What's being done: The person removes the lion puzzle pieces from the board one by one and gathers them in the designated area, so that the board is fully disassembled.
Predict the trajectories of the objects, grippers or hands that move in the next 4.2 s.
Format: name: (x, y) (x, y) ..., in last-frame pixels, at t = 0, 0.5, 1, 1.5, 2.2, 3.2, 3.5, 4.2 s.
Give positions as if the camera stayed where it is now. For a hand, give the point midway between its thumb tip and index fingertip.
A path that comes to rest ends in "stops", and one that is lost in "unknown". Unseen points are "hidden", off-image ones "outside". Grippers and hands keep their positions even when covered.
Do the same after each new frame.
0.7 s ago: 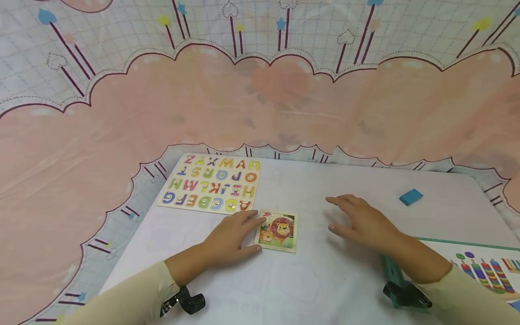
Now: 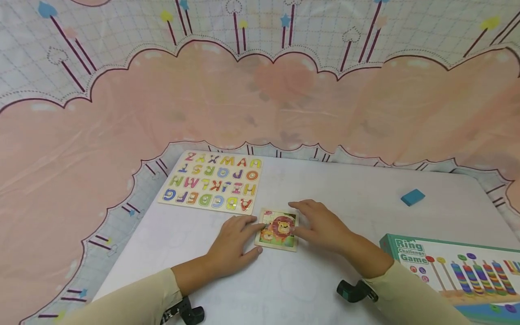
lion puzzle corner piece with pink mark: (267, 215) (267, 215) (267, 215) (267, 215) (267, 215) (268, 214) (270, 211) (292, 211)
right hand: (284, 217) (268, 213) (265, 213) (264, 212) (265, 213) (262, 211) (264, 208) (285, 208)

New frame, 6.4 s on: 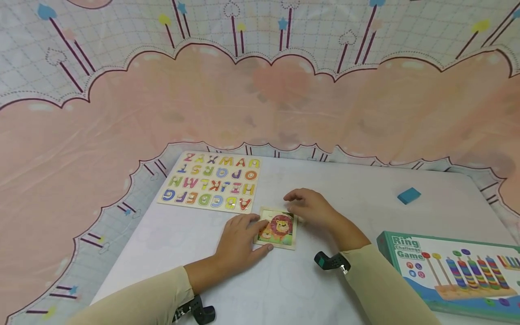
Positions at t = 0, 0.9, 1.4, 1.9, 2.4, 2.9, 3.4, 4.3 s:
lion puzzle edge piece with mane top: (277, 216) (277, 216) (277, 216) (276, 216) (275, 216) (274, 211) (291, 211) (315, 216)
right hand: (281, 204) (266, 216) (267, 218) (266, 215) (267, 214) (269, 209) (286, 207) (309, 214)

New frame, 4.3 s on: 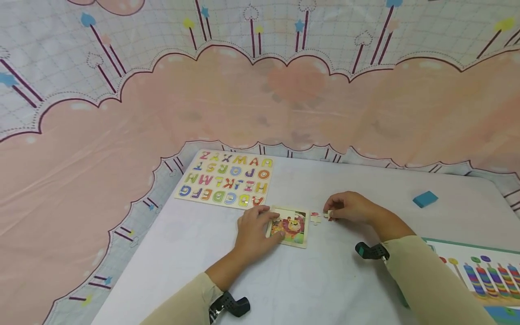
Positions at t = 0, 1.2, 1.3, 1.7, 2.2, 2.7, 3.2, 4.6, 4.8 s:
lion puzzle corner piece with dark foliage: (301, 218) (301, 218) (301, 218) (301, 218) (301, 218) (302, 215) (302, 214) (314, 210) (321, 210)
left hand: (276, 224) (291, 215) stops
right hand: (321, 214) (317, 211) (315, 210) (302, 210) (292, 219) (292, 220) (292, 220) (308, 206) (314, 207)

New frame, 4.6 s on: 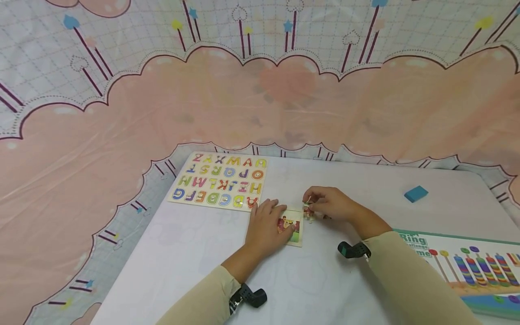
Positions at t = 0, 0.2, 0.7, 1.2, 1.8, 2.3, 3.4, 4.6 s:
lion puzzle corner piece with dark foliage: (308, 209) (315, 208) (331, 211) (343, 216) stops
left hand: (286, 215) (286, 216) (285, 216) (285, 216) (286, 215) (286, 215) (272, 217) (264, 224)
right hand: (302, 205) (308, 205) (325, 208) (335, 210) (335, 211) (334, 207) (311, 201) (271, 215)

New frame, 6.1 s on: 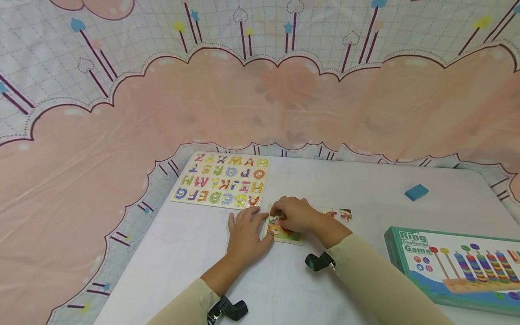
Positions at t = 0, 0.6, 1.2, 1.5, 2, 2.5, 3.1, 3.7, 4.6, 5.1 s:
lion puzzle edge piece, green and orange: (274, 221) (274, 220) (274, 219) (274, 218) (286, 218) (303, 218) (312, 228) (313, 230) stops
right hand: (269, 220) (269, 220) (266, 220) (269, 214) (279, 212) (297, 217) (304, 227) (305, 229) (301, 222) (290, 219)

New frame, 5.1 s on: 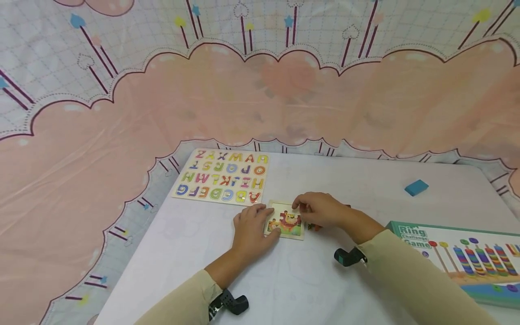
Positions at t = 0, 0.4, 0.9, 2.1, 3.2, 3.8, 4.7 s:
lion puzzle piece with lion face: (288, 219) (288, 219) (288, 216) (287, 217) (296, 217) (311, 217) (327, 227)
right hand: (291, 214) (283, 213) (281, 216) (281, 217) (290, 212) (304, 215) (319, 223)

